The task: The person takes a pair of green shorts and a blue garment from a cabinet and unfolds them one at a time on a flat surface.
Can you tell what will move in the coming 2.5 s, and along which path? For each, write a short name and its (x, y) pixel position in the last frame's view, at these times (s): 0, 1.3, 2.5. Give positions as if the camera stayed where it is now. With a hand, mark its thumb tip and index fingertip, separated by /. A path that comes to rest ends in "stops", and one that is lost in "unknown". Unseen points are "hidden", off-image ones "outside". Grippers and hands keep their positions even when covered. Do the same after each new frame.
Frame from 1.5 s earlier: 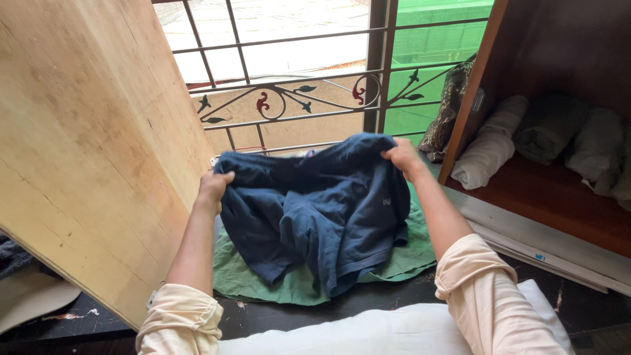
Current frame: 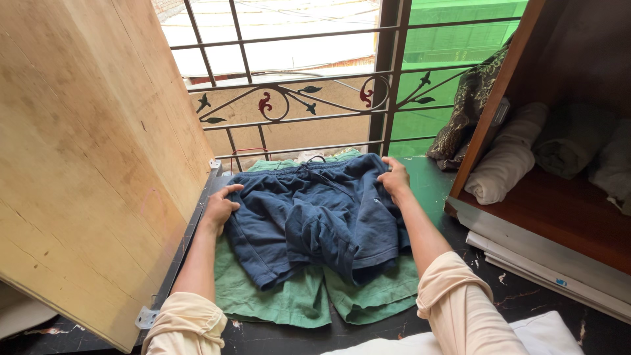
navy blue shorts: (312, 215) (314, 220) (316, 234)
left hand: (239, 206)/(243, 185) (240, 220)/(238, 202) (314, 304)/(321, 256)
right hand: (379, 179)/(383, 158) (392, 193)/(398, 175) (327, 260)/(326, 250)

